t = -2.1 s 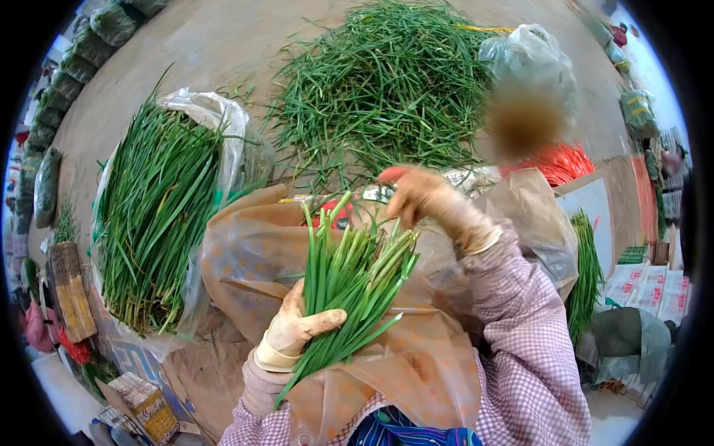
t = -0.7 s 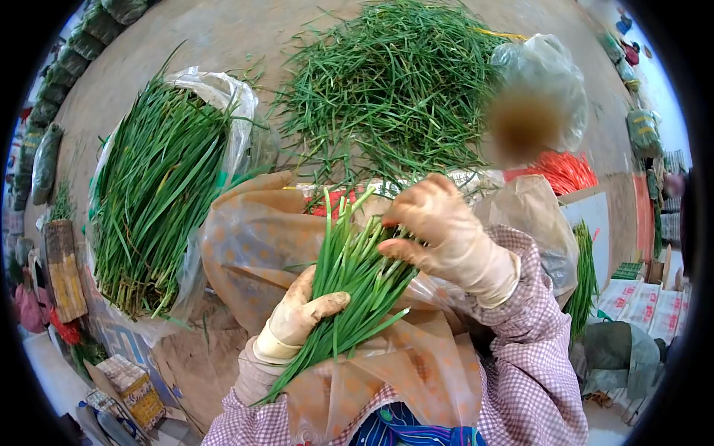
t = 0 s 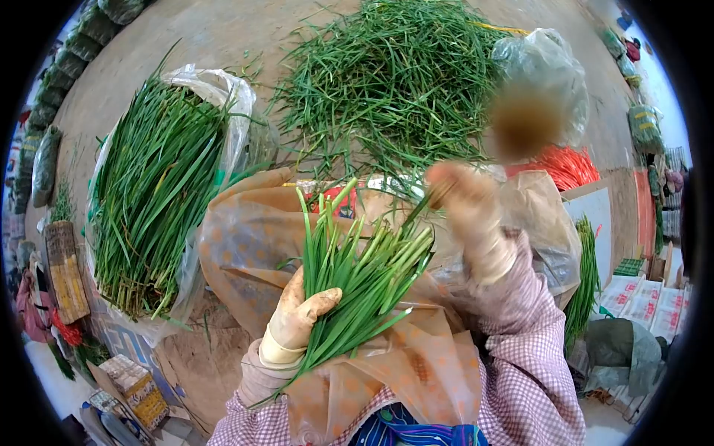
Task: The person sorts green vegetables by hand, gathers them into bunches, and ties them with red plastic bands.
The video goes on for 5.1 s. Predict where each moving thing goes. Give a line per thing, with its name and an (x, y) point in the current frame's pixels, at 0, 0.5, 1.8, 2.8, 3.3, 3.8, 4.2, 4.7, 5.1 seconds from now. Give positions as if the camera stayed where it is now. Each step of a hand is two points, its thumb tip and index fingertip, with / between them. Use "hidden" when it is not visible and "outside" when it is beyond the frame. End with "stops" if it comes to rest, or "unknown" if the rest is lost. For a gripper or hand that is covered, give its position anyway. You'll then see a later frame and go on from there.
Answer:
left hand: (335, 294)/(342, 258) (335, 291)/(340, 260) (338, 287)/(336, 263) (350, 302)/(342, 261) (349, 298)/(341, 263) (350, 296)/(335, 261) (363, 307)/(342, 262) (356, 312)/(342, 262) (368, 334)/(366, 277)
right hand: (437, 178)/(432, 175) (364, 235)/(363, 238) (428, 198)/(436, 187) (492, 209)/(496, 204) (418, 262)/(413, 257) (386, 282)/(405, 271) (401, 259)/(409, 260) (489, 187)/(460, 175) (424, 210)/(366, 201)

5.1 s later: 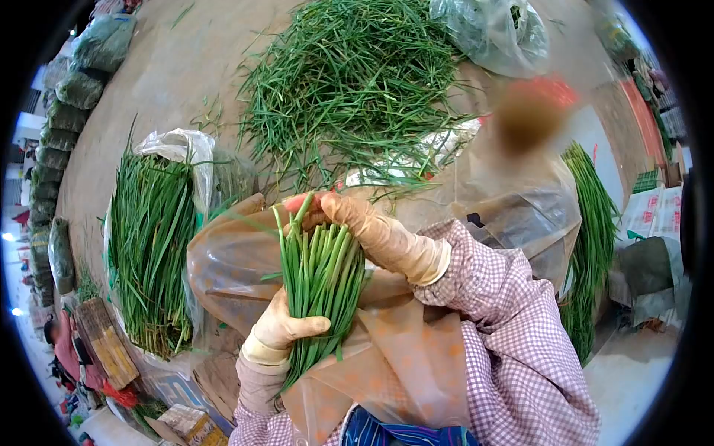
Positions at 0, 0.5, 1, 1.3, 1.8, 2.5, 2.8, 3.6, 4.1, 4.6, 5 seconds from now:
bunch of green chives: (320, 290) (316, 292) (303, 295) (299, 295) (302, 282) (327, 287) (325, 288) (329, 289) (317, 287) (305, 285) (311, 297)
left hand: (331, 324)/(329, 271) (310, 321)/(321, 275) (298, 323)/(315, 278) (302, 326)/(310, 276) (322, 303)/(307, 260) (344, 307)/(346, 257) (340, 300)/(351, 266) (331, 301)/(343, 260) unknown
right hand: (331, 195)/(293, 204) (425, 134)/(407, 138) (347, 239)/(341, 248) (412, 153)/(398, 160) (312, 235)/(288, 197) (327, 206)/(328, 201) outside (329, 219)/(329, 221) (427, 109)/(407, 104) (297, 247)/(293, 224) (297, 238)/(292, 223)

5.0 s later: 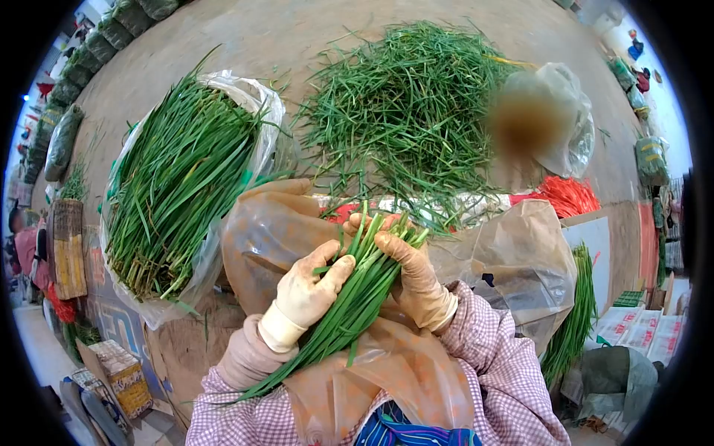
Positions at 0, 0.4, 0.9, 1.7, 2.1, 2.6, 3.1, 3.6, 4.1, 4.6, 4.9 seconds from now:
bunch of green chives: (357, 295) (364, 278) (484, 185) (491, 215) (451, 201) (440, 199) (439, 199) (600, 211) (599, 296) stops
left hand: (347, 261)/(341, 255) (352, 270)/(368, 245) (327, 182)/(343, 204) (515, 194)/(505, 158) (412, 125)/(428, 97) (399, 122)/(418, 102) (412, 131)/(419, 109) (588, 180)/(583, 168) (607, 242)/(598, 235) (600, 243)/(589, 239) (600, 254)/(591, 246)
right hand: (381, 238)/(371, 223) (415, 194)/(409, 162) (547, 137)/(553, 132) (501, 129)/(509, 128) (541, 104)/(530, 100) (479, 235)/(474, 239) (528, 191)/(532, 177) (525, 234)/(595, 198) (588, 323)/(603, 294) (567, 317)/(599, 292) (570, 291)/(598, 282)

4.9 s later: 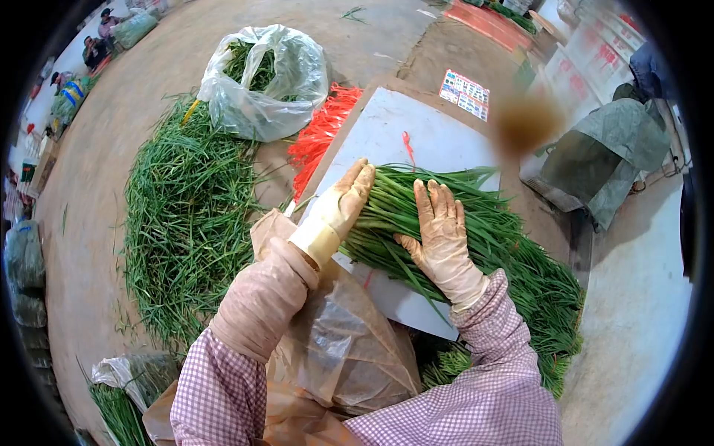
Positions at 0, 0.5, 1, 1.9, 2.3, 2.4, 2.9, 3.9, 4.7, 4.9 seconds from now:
bunch of green chives: (430, 217) (426, 222) (426, 222) (427, 217) (427, 217) (427, 217) (427, 217) (408, 216) (397, 243) (395, 239)
red plastic band: (408, 146) (408, 146) (408, 146) (408, 146) (384, 279) (400, 269) (416, 239) (425, 234) (415, 245) (402, 228)
left hand: (366, 172)/(364, 164) (336, 200)/(329, 196) (361, 234)/(358, 226) (351, 243)/(362, 243) (335, 249)/(347, 246) (339, 246)/(347, 242) (412, 254)/(411, 246) (403, 242)/(400, 239) (389, 253)/(386, 246) (387, 239)/(380, 235)
right hand: (396, 240)/(420, 183) (390, 272)/(418, 200) (391, 267)/(417, 195) (373, 290)/(373, 286) (384, 281)/(386, 275) (397, 273)/(399, 268) (414, 241)/(413, 237) (431, 183)/(434, 185) (404, 202)/(404, 193) (399, 212)/(398, 204)

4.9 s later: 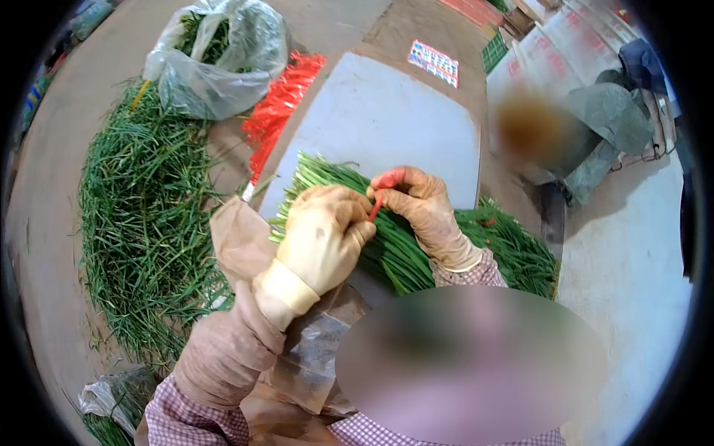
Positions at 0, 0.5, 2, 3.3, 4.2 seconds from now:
bunch of green chives: (382, 229) (377, 245) (422, 209) (381, 201) (392, 192)
red plastic band: (376, 207) (375, 202) (374, 212) (356, 214) (349, 210)
left hand: (368, 227)/(360, 222) (370, 223)/(360, 215) (369, 248)/(370, 164) (347, 255)/(352, 150) (335, 217)/(360, 143)
right hand: (379, 193)/(378, 183) (373, 204)/(373, 194) (374, 266)/(370, 267) (362, 265)/(360, 263) (361, 263)/(357, 268)

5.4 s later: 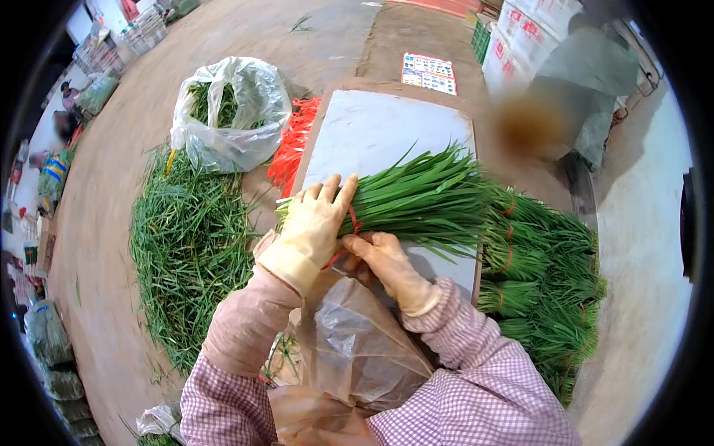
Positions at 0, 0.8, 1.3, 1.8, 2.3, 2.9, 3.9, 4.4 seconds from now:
bunch of green chives: (388, 205) (390, 196) (399, 215) (388, 221) (393, 214) (407, 215) (347, 232) (395, 213)
red plastic band: (354, 223) (354, 215) (375, 259) (357, 227) (357, 227) (363, 238) (326, 243) (350, 225)
left hand: (338, 235)/(351, 175) (344, 221)/(342, 168) (347, 265)/(371, 204) (268, 235)/(265, 214) (269, 260)/(267, 241) (352, 261)/(371, 232) (247, 273)/(247, 263) (236, 297)/(238, 287)
right hand: (350, 239)/(347, 251) (375, 231)/(363, 254) (389, 293)/(390, 280) (463, 247)/(475, 196) (483, 182)/(481, 175) (493, 228)/(497, 214) (406, 290)/(393, 241) (376, 239)/(357, 190)

